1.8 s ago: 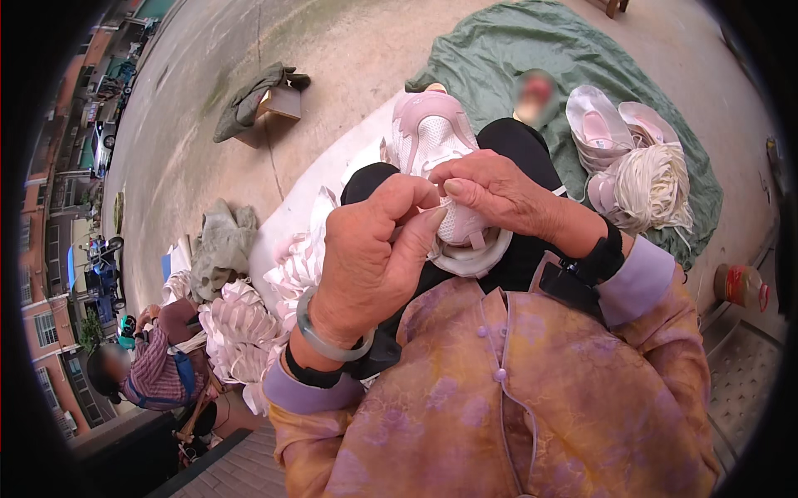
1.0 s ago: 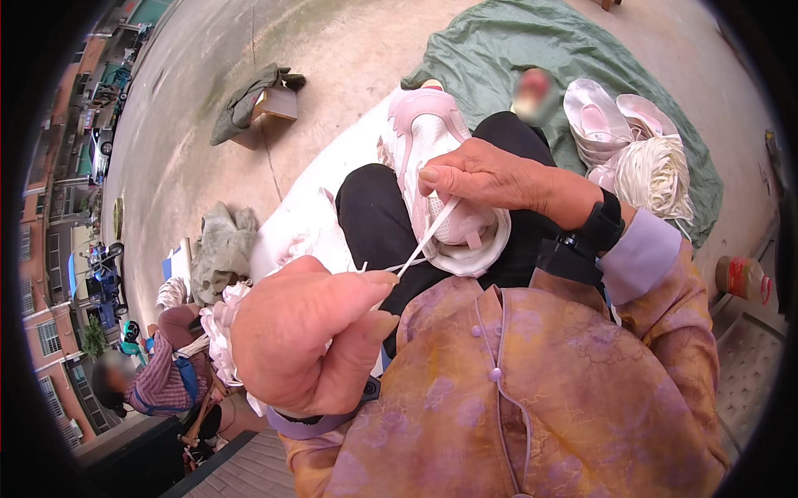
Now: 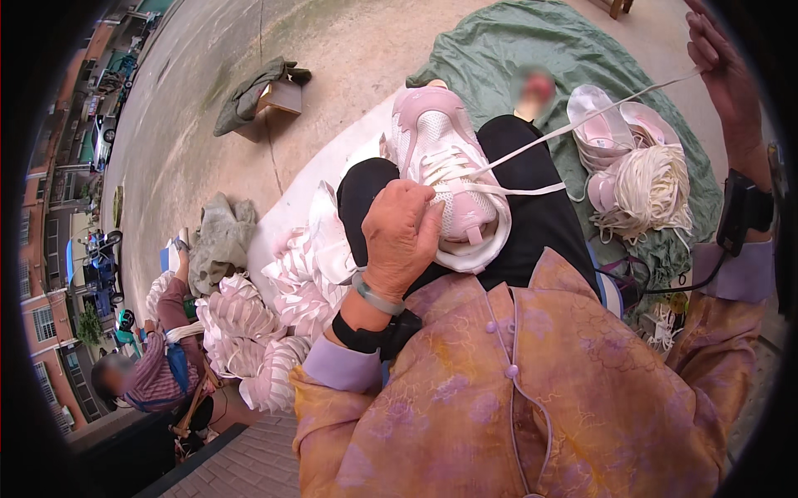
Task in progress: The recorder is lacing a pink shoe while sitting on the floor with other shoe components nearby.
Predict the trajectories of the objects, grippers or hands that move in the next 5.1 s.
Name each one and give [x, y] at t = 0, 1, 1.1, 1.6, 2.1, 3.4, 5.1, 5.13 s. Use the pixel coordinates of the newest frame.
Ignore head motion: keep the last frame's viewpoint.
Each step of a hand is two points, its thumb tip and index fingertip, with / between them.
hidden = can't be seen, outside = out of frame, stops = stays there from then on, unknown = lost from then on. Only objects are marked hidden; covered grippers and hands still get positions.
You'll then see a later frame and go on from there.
white shoelace: [471, 177] [443, 175] [442, 176] stops
left hand: [427, 210]/[422, 198] [431, 214]/[436, 197] [430, 213]/[436, 198] [442, 208]/[437, 197] [441, 212]/[437, 202] [434, 211]/[432, 193] [366, 240]/[356, 216] [380, 235]/[370, 207]
right hand: [681, 13]/[664, 3] [480, 196]/[473, 184] [483, 198]/[476, 186] [475, 204]/[474, 190] [476, 203]/[476, 192] [469, 199]/[471, 191] [477, 170]/[471, 156] [477, 172]/[469, 156]

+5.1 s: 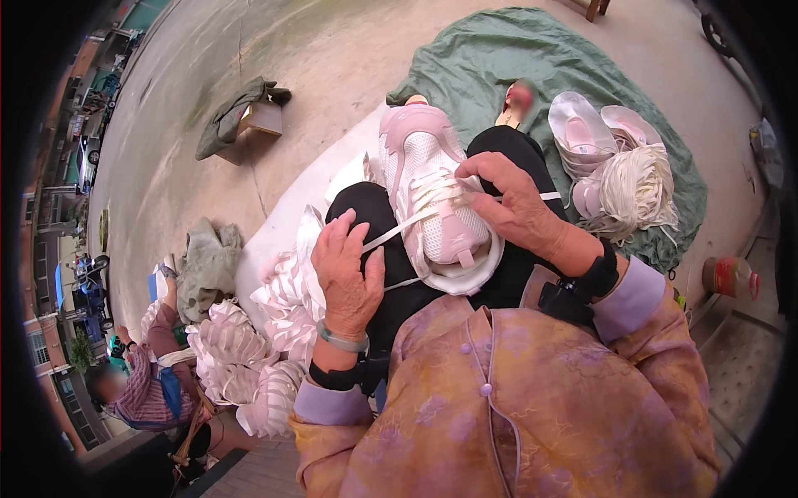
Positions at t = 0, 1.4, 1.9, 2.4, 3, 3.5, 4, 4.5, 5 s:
white shoelace: [436, 199] [438, 205] [443, 206] [437, 205] [439, 207] [464, 191] [553, 198] [449, 198] [440, 205]
left hand: [376, 255]/[366, 226] [313, 292]/[310, 289] [223, 314]/[231, 317] [347, 304]/[353, 312] [232, 325]/[230, 326] [135, 227]/[141, 215] unknown
right hand: [475, 190]/[467, 174] [550, 195]/[546, 189] [680, 113]/[679, 115] [617, 228]/[603, 217] [697, 137]/[696, 127] unknown

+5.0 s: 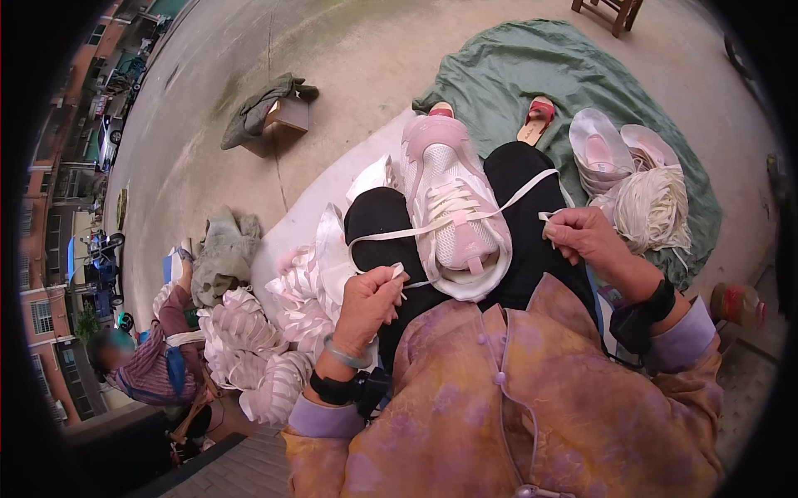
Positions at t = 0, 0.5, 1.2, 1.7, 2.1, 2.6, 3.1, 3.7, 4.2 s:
left hand: [400, 278]/[407, 284] [350, 183]/[355, 183] [317, 218]/[333, 235] [396, 232]/[405, 231] [423, 230]/[427, 243] [439, 226]/[431, 232] [448, 253]/[425, 222] [434, 246]/[432, 224] [415, 237]/[401, 219]
right hand: [547, 230]/[549, 240] [494, 184]/[494, 188] [494, 201]/[493, 204] [494, 214]/[495, 206] [499, 214]/[498, 210] [500, 213]/[506, 211] [471, 235]/[471, 229] [450, 238]/[449, 235] [598, 258]/[600, 253]

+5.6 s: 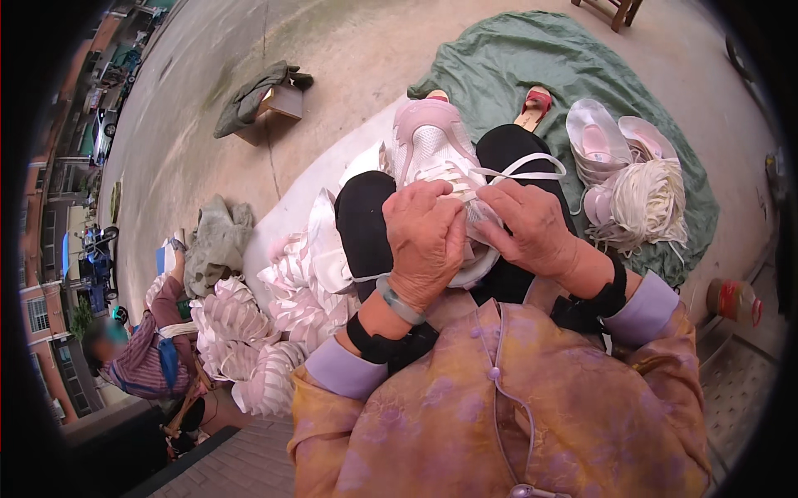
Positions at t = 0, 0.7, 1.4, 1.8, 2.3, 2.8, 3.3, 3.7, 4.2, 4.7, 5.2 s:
white shoelace: [464, 184] [485, 178] [442, 202] [455, 201] [455, 197] [452, 203] [450, 206] [456, 201] [456, 195] stops
left hand: [459, 215]/[459, 205] [477, 207]/[475, 201] [320, 308]/[317, 306] [409, 256]/[403, 239] [370, 278]/[366, 276] [348, 264]/[345, 263] [319, 286]/[319, 297] [418, 266]/[424, 244] [476, 229]/[478, 217] [474, 228]/[474, 216] [475, 225]/[477, 206]
right hand: [485, 223]/[483, 196] [485, 218]/[488, 198] [485, 221]/[486, 196] [487, 219]/[507, 168] [492, 233]/[510, 186] [540, 227]/[541, 217] [576, 202]/[578, 195] [540, 196]/[543, 220] [505, 188]/[501, 198] [498, 192]/[496, 199] [496, 195]/[498, 202]

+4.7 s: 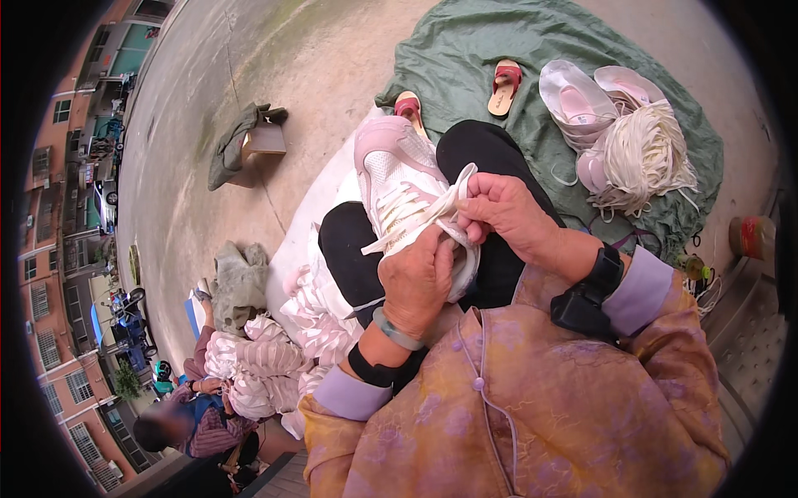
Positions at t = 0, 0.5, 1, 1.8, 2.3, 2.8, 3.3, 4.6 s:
left hand: [446, 242]/[444, 230] [447, 238]/[445, 219] [450, 233]/[446, 216] [454, 234]/[447, 217] [450, 230]/[447, 212] [446, 225]/[446, 213] [445, 222]/[445, 204] [352, 285]/[364, 282]
right hand: [459, 201]/[460, 209] [459, 205]/[465, 210] [462, 200]/[457, 195] [445, 198]/[442, 189] [454, 206]/[462, 212] [456, 210]/[468, 214] [452, 208]/[454, 211] [464, 193]/[461, 199]

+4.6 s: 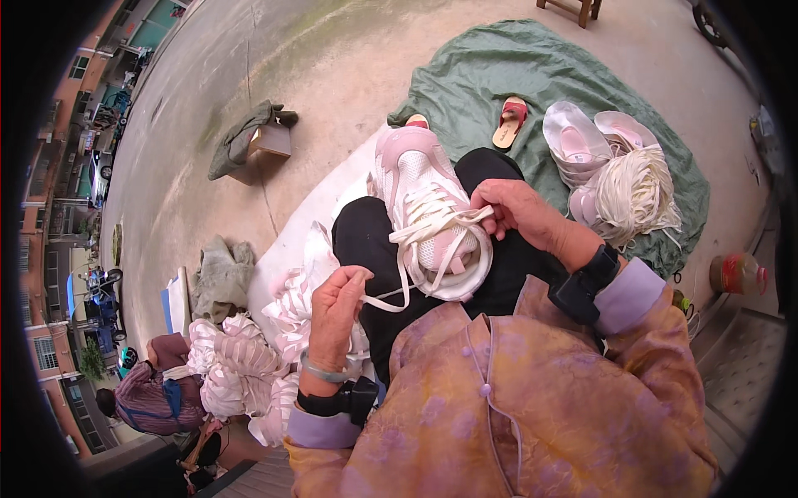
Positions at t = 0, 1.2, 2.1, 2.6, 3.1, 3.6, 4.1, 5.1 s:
pink and white shoe upper: [431, 213] [441, 210] [443, 204] [444, 202] [445, 203] [439, 211] [452, 206] [437, 188]
white shoelace: [435, 222] [438, 221] [398, 234] [401, 227] [408, 228] [415, 236] [369, 242] [369, 242]
pink shoe upper with white lining: [319, 258] [319, 258] [319, 258] [319, 258] [319, 258] [319, 258] [319, 258] [322, 201]
left hand: [361, 276]/[371, 276] [283, 299]/[285, 289] [390, 253]/[395, 250] [403, 233]/[402, 228] [411, 234]/[404, 225] [383, 258]/[388, 257] [318, 293]/[300, 297] [301, 257]/[303, 250]
right hand: [477, 202]/[473, 208] [478, 236]/[473, 186] [440, 258]/[441, 268] [435, 253]/[434, 258] [431, 252]/[427, 254] [539, 257]/[544, 262] [539, 236]/[534, 228] [487, 186]/[479, 178]

